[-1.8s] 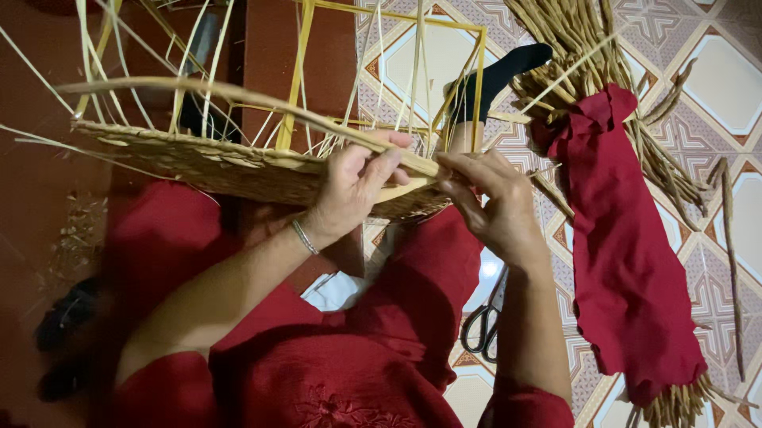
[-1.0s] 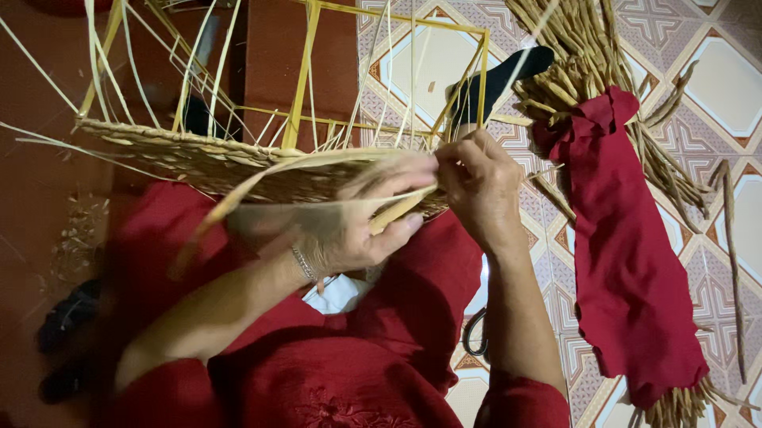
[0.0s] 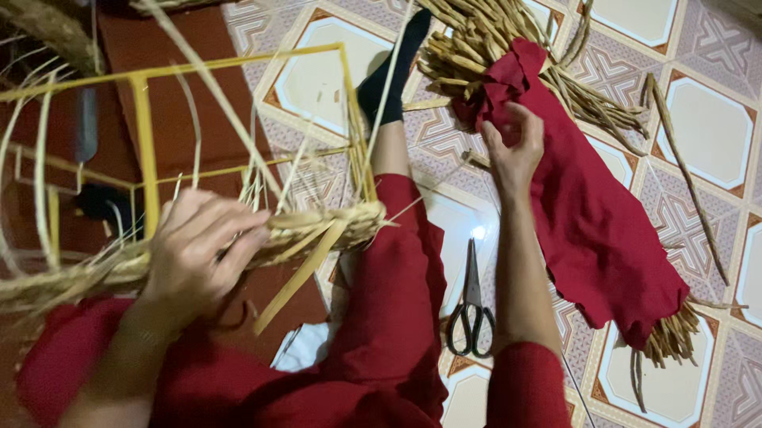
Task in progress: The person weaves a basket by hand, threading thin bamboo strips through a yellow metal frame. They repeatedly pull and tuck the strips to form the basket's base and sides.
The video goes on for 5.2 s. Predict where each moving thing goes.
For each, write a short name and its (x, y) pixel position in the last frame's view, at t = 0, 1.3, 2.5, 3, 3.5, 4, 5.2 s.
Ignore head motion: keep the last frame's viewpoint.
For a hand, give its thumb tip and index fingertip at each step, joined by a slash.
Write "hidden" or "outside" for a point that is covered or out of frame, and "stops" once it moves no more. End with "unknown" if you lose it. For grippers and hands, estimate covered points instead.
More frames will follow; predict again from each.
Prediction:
woven basket on yellow metal frame: (167, 214) (254, 189) (328, 179) (352, 174) (340, 169) (325, 164) (323, 224)
stalk bundle wrapped in red cloth: (571, 190) (631, 279) stops
tied bundle of dried stalks: (542, 53) (542, 53) (592, 186) (578, 186) (592, 183) (672, 175) (598, 345)
long dried stalk: (687, 178) (687, 178) (687, 178) (687, 178) (624, 165) (704, 154) (630, 302)
left hand: (263, 235)/(262, 219) (206, 279)/(201, 259) (269, 220)/(264, 208) (284, 211)/(279, 201) unknown
right hand: (478, 114)/(513, 89) (557, 114)/(596, 70) (675, 234)/(682, 215) (682, 179)/(729, 189) (612, 189)/(616, 191) (659, 195)/(695, 200) (522, 263)/(529, 262)

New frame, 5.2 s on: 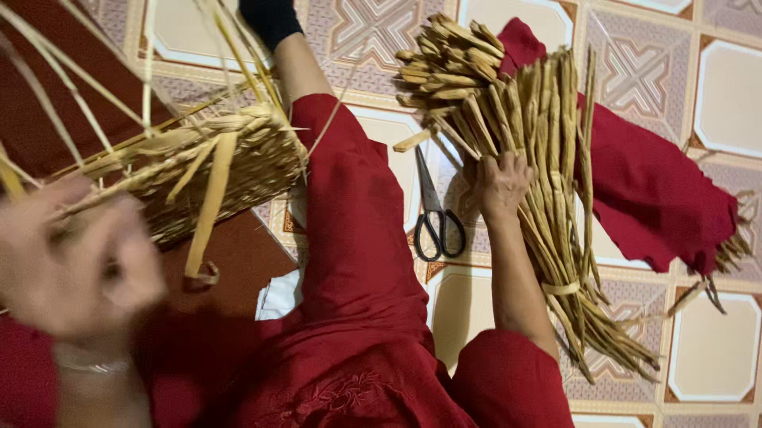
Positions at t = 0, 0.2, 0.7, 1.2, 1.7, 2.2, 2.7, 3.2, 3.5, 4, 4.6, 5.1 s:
woven basket on yellow metal frame: (149, 137) (149, 137) (149, 137) (149, 137) (10, 198) (39, 193) (8, 204) (8, 208) (41, 181) (51, 190) (28, 201) (66, 185)
tied bundle of dried stalks: (545, 208) (524, 190) stops
long flat dried weaving strand: (488, 172) (478, 192) (391, 203) (37, 354) outside (21, 317) outside (48, 331) (59, 314) (64, 343) (61, 388) (110, 361)
left hand: (153, 222)/(159, 209) (326, 258)/(329, 242) (283, 203)/(302, 192) outside (190, 183)/(184, 177) (263, 132)/(255, 122) (253, 173)/(205, 137) (199, 180)/(188, 157) (244, 144)/(226, 128) (216, 102)/(216, 96) (169, 151)/(141, 114) (205, 193)/(199, 201)
right hand: (472, 154)/(479, 152) (455, 166)/(455, 169) (468, 228)/(472, 209) (398, 167)/(393, 158) (246, 106)/(244, 101) (284, 124)/(279, 124) (247, 101)/(244, 43) (241, 123)/(219, 120) (264, 99)/(262, 93) (251, 98)/(256, 95) (240, 115)/(230, 117) (229, 100)/(240, 108)

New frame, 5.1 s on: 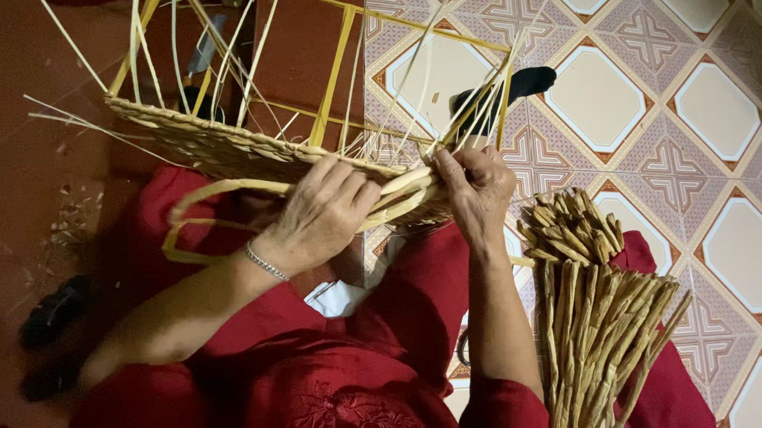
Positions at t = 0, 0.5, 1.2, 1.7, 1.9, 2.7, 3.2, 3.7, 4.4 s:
woven basket on yellow metal frame: (307, 128) (292, 122) (294, 132) (293, 171) (278, 169) (292, 180) stops
long flat dried weaving strand: (214, 258) (281, 239) (243, 342) (243, 342) (243, 342) (243, 342) (243, 342) (223, 322) (238, 347)
left hand: (367, 193)/(358, 195) (268, 180)/(260, 172) (99, 109)/(116, 122) (124, 178)/(123, 179) (105, 185)/(69, 179) (134, 209)/(115, 200) (99, 263)/(70, 253) (367, 268)/(366, 256) (348, 312)/(340, 311)
right hand: (440, 152)/(438, 159) (430, 147)/(479, 116) (483, 200)/(479, 185) (476, 222)/(470, 206) (465, 229)/(494, 209) (485, 233)/(484, 234) (458, 246)/(468, 243) (437, 222)/(443, 218) (427, 215)/(452, 202)

